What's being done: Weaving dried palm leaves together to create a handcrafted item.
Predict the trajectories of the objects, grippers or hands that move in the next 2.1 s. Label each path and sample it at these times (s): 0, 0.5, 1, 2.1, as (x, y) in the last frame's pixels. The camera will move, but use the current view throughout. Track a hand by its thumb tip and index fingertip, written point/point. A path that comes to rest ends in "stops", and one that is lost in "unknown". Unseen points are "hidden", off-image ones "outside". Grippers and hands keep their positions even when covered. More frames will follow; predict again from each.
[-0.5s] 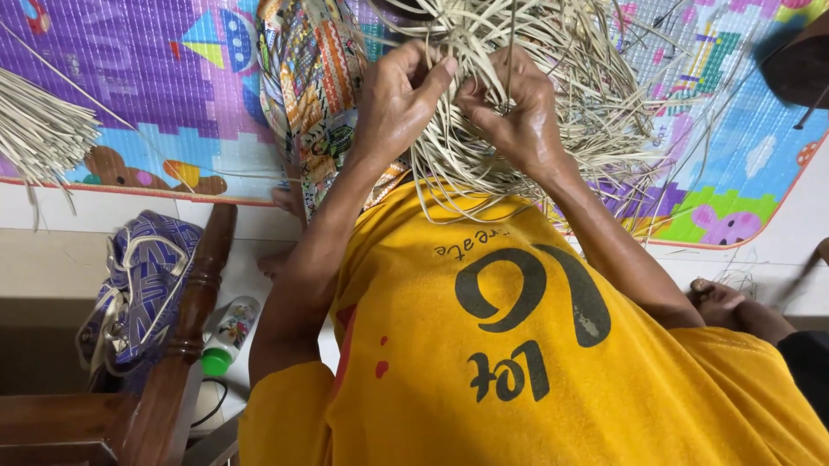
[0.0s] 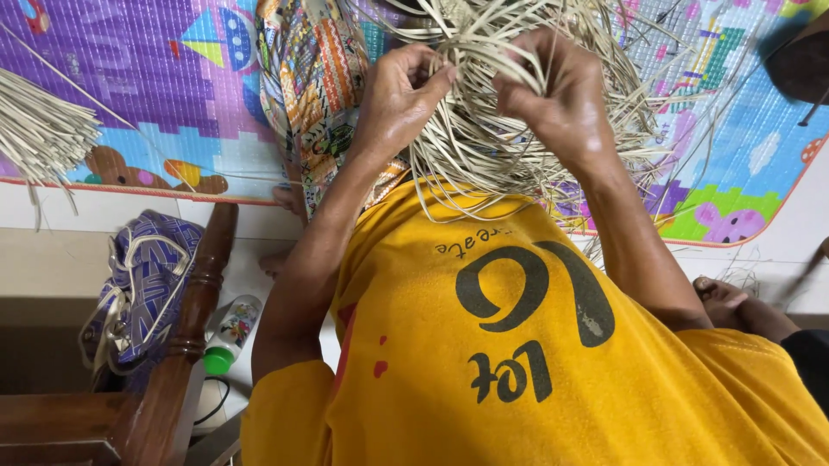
left hand: (454, 78)/(448, 81) (449, 77)/(450, 78) (430, 70)/(432, 74) (440, 56)/(433, 61)
right hand: (495, 89)/(506, 67) (467, 107)/(480, 111) (516, 31)/outside (459, 84)/(468, 80)

